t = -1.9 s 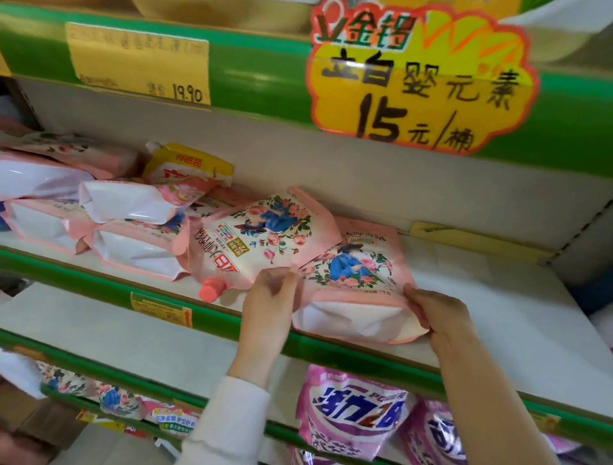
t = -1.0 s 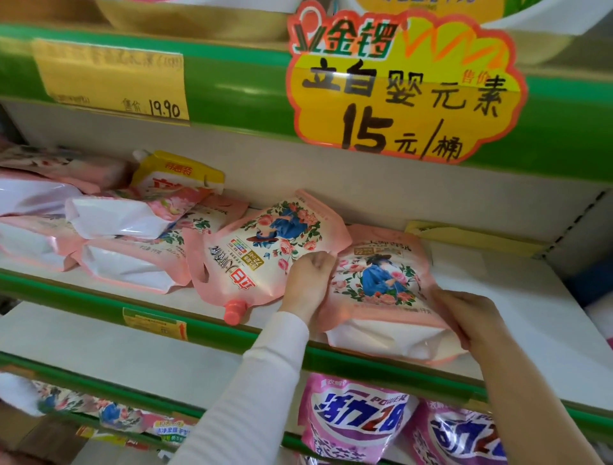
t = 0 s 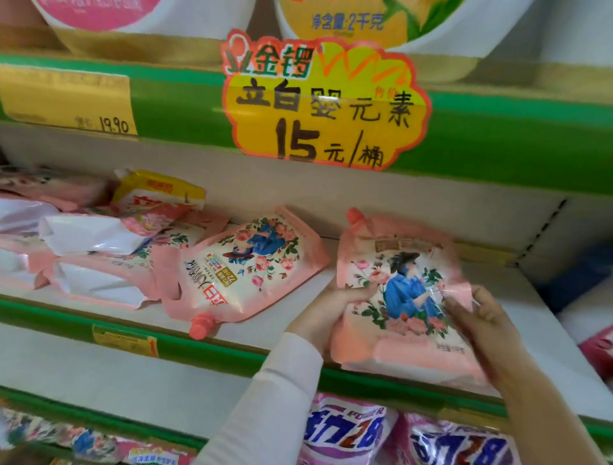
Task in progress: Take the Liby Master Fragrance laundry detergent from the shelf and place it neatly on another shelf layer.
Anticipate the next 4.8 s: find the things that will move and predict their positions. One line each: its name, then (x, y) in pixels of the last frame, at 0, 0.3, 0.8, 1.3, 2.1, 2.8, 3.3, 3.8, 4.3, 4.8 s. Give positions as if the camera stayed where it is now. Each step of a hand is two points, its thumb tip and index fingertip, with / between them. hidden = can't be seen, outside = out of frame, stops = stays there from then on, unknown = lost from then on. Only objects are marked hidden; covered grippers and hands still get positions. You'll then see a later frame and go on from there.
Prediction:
light pink floral Liby Master Fragrance detergent pouch: (404, 295) (403, 291) (369, 277) (67, 399) hidden hidden hidden hidden hidden hidden
left hand: (384, 289)/(377, 278) (379, 292)/(373, 267) (340, 292)/(335, 261) outside/(13, 390) unknown
right hand: (439, 302)/(438, 296) (440, 294)/(432, 280) (401, 289)/(402, 270) (120, 402)/(145, 351) outside unknown

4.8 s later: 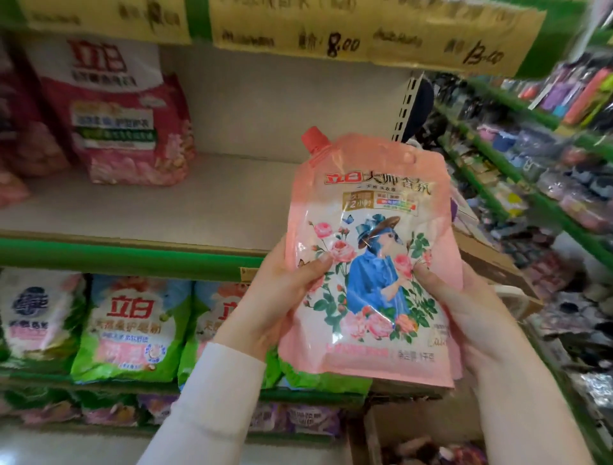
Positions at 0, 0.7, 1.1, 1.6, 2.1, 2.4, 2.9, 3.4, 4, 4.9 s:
light pink floral Liby Master Fragrance detergent pouch: (374, 261) (260, 126) (260, 107) (259, 107) (266, 104) (265, 103) (257, 115) (212, 118) hidden hidden
left hand: (337, 260)/(331, 235) (240, 127)/(242, 123) (241, 105)/(238, 93) (247, 137)/(247, 116) (250, 148)/(248, 121) (250, 148)/(246, 124) (248, 149)/(232, 147) (78, 161)/(81, 159) outside outside
right hand: (412, 271)/(407, 250) (290, 129)/(295, 125) (290, 111)/(293, 105) (278, 155)/(282, 139) (282, 160)/(290, 141) (269, 157)/(295, 136) (273, 154)/(335, 148) (138, 179)/(218, 158) outside outside

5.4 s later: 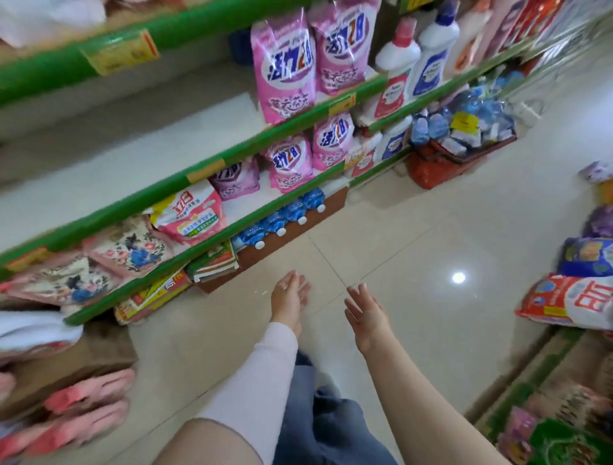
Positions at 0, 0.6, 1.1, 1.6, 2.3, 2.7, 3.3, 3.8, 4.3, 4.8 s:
left hand: (294, 274)/(299, 274) (218, 138)/(224, 138) outside outside outside outside outside outside outside outside
right hand: (358, 284)/(353, 287) (272, 140)/(266, 140) outside/(236, 7) outside outside outside outside outside outside outside

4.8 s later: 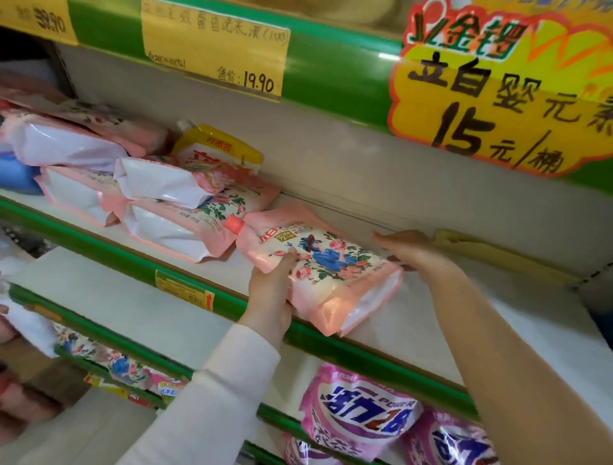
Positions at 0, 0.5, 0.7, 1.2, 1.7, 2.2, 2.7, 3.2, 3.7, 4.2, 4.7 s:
light pink floral Liby Master Fragrance detergent pouch: (318, 264) (336, 261) (343, 264) (266, 271) outside outside outside hidden hidden hidden hidden
left hand: (299, 253)/(286, 257) (305, 265)/(285, 249) (308, 267)/(293, 245) (214, 278)/(200, 255) outside unknown
right hand: (368, 228)/(379, 249) (349, 242)/(338, 259) (369, 256)/(350, 276) (287, 270)/(276, 266) outside outside outside unknown

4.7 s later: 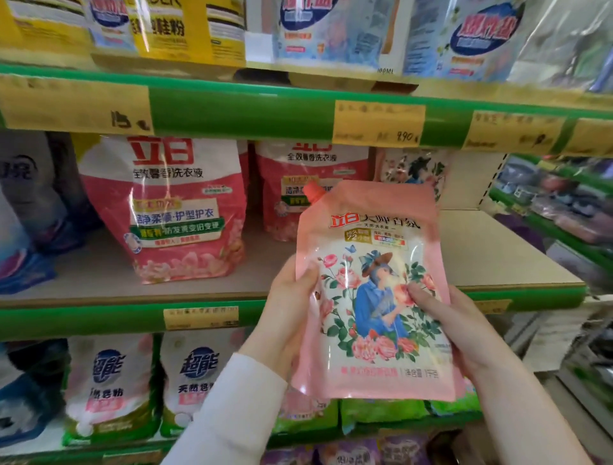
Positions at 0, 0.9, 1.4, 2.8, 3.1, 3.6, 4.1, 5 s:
light pink floral Liby Master Fragrance detergent pouch: (375, 290) (441, 203) (424, 180) (427, 180) (421, 184) (434, 188) (434, 188) hidden
left hand: (316, 263)/(330, 257) (400, 189)/(405, 184) (395, 164)/(405, 159) (395, 174)/(400, 178) (389, 175)/(385, 180) (406, 175)/(381, 179) (444, 262)/(435, 260) outside
right hand: (405, 290)/(397, 279) (463, 199)/(459, 196) (447, 176)/(446, 174) (466, 176)/(442, 195) (466, 179)/(448, 194) (491, 185)/(513, 202) (520, 290)/(524, 289) outside

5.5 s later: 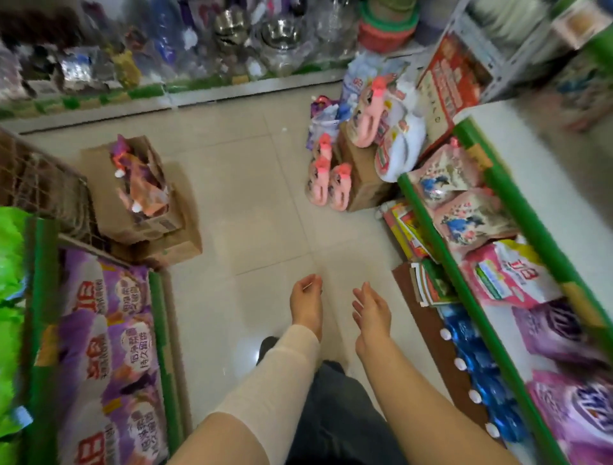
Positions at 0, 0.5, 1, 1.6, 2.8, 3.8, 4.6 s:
left hand: (319, 278)/(315, 276) (504, 315)/(495, 312) outside outside outside outside outside
right hand: (364, 283)/(359, 286) (542, 353)/(528, 351) outside outside outside outside outside

